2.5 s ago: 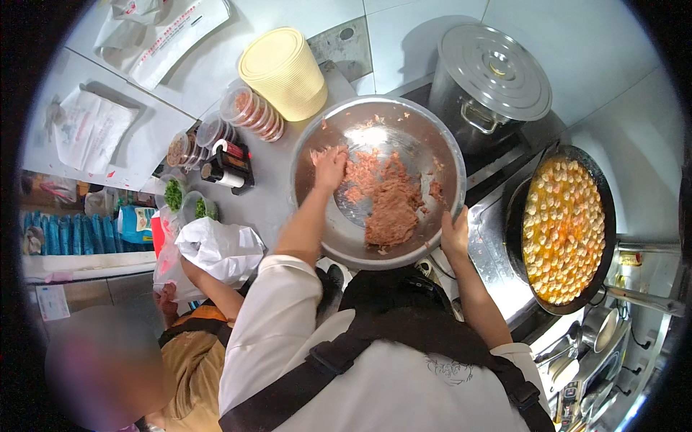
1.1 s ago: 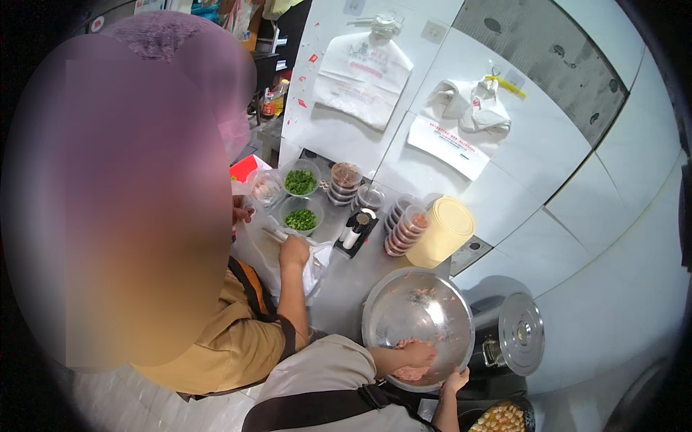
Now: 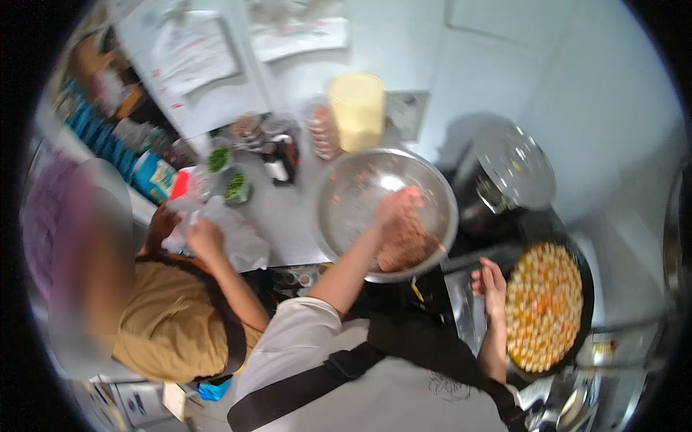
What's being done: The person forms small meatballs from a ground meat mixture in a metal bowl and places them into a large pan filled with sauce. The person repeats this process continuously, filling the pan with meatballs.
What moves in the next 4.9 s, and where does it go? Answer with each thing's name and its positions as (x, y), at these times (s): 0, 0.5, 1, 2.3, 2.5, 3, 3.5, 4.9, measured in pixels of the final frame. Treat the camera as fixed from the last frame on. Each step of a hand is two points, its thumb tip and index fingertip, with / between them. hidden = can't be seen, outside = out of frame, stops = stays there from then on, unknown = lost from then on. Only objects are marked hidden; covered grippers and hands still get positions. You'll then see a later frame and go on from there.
small raw meatball: hidden hidden hidden hidden hidden (407, 197) (425, 210) hidden
left hand: (406, 190)/(417, 191) (424, 197)/(424, 198) (434, 211)/(434, 209) (410, 203)/(420, 211) (419, 210)/(419, 210) (422, 198)/(421, 197) (437, 216)/(437, 214) (410, 210)/(410, 210)
right hand: (487, 268)/(482, 260) (481, 293)/(480, 288) (467, 264)/(472, 251) (536, 291)/(540, 284) (515, 283)/(517, 275) (510, 288)/(509, 281) (460, 244)/(467, 226) (567, 290)/(569, 288)

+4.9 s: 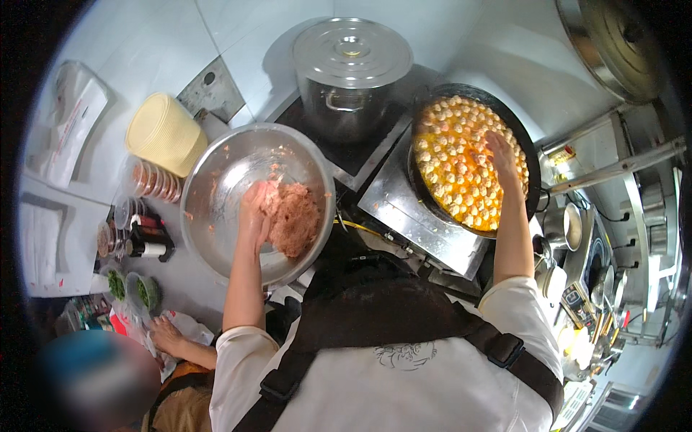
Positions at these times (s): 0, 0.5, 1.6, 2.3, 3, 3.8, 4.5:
small raw meatball: hidden (252, 181) (379, 171) hidden hidden hidden hidden
small raw meatball: hidden hidden hidden hidden hidden (280, 175) (447, 177)
left hand: (268, 187)/(269, 187) (268, 172)/(265, 173) (308, 207)/(305, 199) (298, 212)/(298, 202) (262, 170)/(264, 163) (295, 172)/(294, 171) (300, 191)/(293, 183)
right hand: (489, 136)/(488, 131) (432, 169)/(428, 161) (367, 167)/(363, 165) (514, 139)/(511, 139) (450, 162)/(438, 160) (350, 180)/(346, 158) (446, 173)/(442, 169)

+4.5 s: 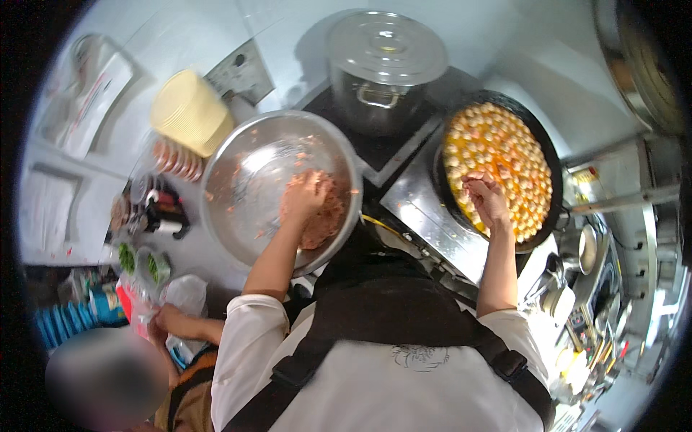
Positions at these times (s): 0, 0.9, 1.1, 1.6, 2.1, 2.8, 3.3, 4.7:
ground meat mixture: (320, 214) (318, 219) (318, 219) (318, 219) (318, 219) (314, 210) (318, 216) (316, 231)
small raw meatball: hidden hidden hidden hidden (337, 168) (505, 168) hidden hidden
left hand: (324, 182)/(318, 173) (307, 156)/(308, 152) (304, 155)/(305, 148) (298, 152)/(297, 148) (344, 175)/(345, 166) (330, 187)/(326, 180) (298, 154)/(308, 151) (347, 183)/(349, 178)
right hand: (473, 181)/(469, 177) (483, 176)/(480, 168) (471, 176)/(469, 166) (462, 184)/(458, 174) (335, 185)/(334, 154) (499, 162)/(500, 164) (486, 158)/(485, 152) (340, 187)/(335, 162)

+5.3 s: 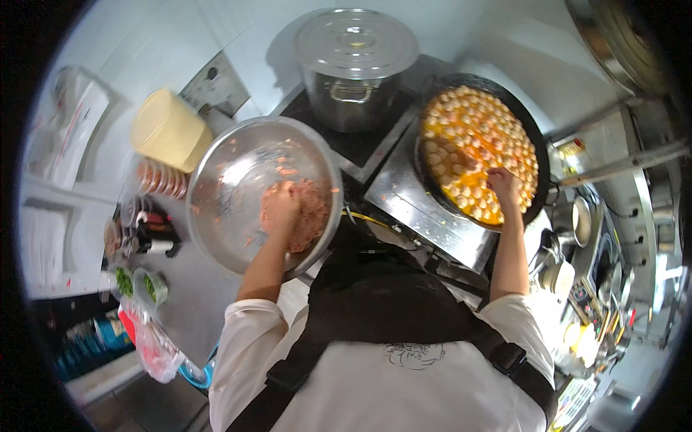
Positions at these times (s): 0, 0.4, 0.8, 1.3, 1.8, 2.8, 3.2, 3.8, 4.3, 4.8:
small raw meatball: hidden hidden (260, 176) (256, 173) (295, 172) hidden hidden hidden hidden hidden
small raw meatball: hidden hidden hidden hidden hidden hidden hidden (251, 163) (278, 163) (366, 165)
left hand: (297, 190)/(291, 187) (282, 176)/(284, 176) (277, 164)/(276, 164) (270, 163)/(270, 162) (309, 174)/(310, 172) (292, 188)/(288, 189) (254, 157)/(261, 157) (265, 154)/(264, 147) (298, 161)/(292, 160) (319, 197)/(320, 185)
right hand: (487, 172)/(486, 171) (506, 161)/(506, 155) (454, 169)/(452, 161) (446, 174)/(443, 167) (341, 187)/(335, 158) (477, 154)/(475, 147) (448, 163)/(444, 155) (444, 171)/(439, 165) (374, 169)/(368, 150) (375, 161)/(368, 158)

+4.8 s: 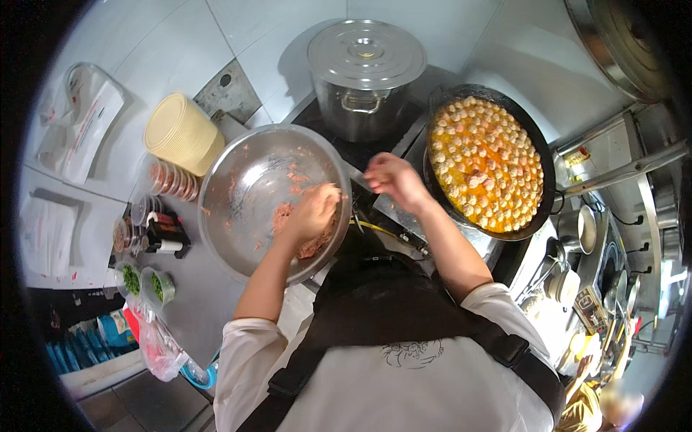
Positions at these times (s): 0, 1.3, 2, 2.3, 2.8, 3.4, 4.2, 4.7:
small raw meatball: hidden (276, 176) (265, 173) (293, 174) (387, 173) hidden hidden hidden
left hand: (329, 203)/(330, 192) (294, 168)/(289, 166) (276, 167)/(275, 163) (312, 172)/(310, 172) (324, 206)/(325, 193) (308, 213)/(306, 204) (292, 169)/(290, 166) (284, 166)/(283, 165)
right hand: (384, 169)/(377, 166) (464, 168)/(453, 165) (451, 172)/(440, 170) (366, 182)/(362, 161) (393, 165)/(386, 164) (503, 147)/(501, 143) (470, 166)/(455, 166) (465, 169)/(451, 171)

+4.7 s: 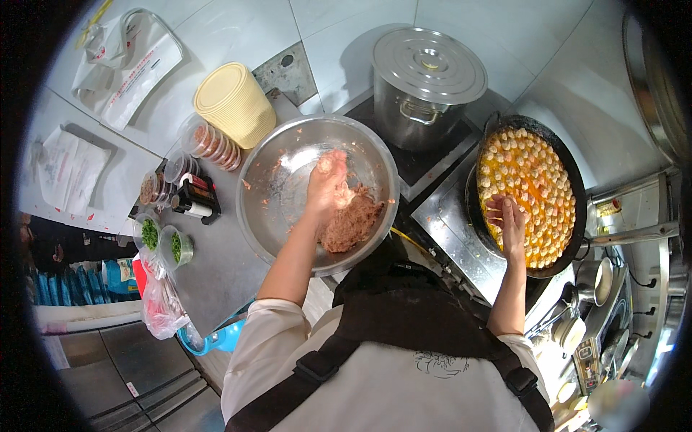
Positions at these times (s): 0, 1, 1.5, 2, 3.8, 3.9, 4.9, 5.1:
ground meat mixture: (351, 220) (353, 216) (340, 215) (333, 213) (315, 223) (315, 223) (328, 215) (330, 217)
small raw meatball: (325, 164) (475, 198) hidden hidden hidden hidden hidden hidden
left hand: (339, 158)/(338, 157) (369, 223)/(373, 212) (342, 218)/(347, 207) (317, 165)/(324, 165) (368, 182)/(369, 176) (370, 184)/(370, 178) (343, 188)/(341, 181) (336, 168)/(337, 163)
right hand: (509, 199)/(494, 198) (486, 188)/(476, 185) (539, 179)/(537, 180) (478, 200)/(468, 197) (365, 184)/(360, 159) (366, 183)/(361, 161) (551, 184)/(549, 179) (531, 200)/(527, 194)

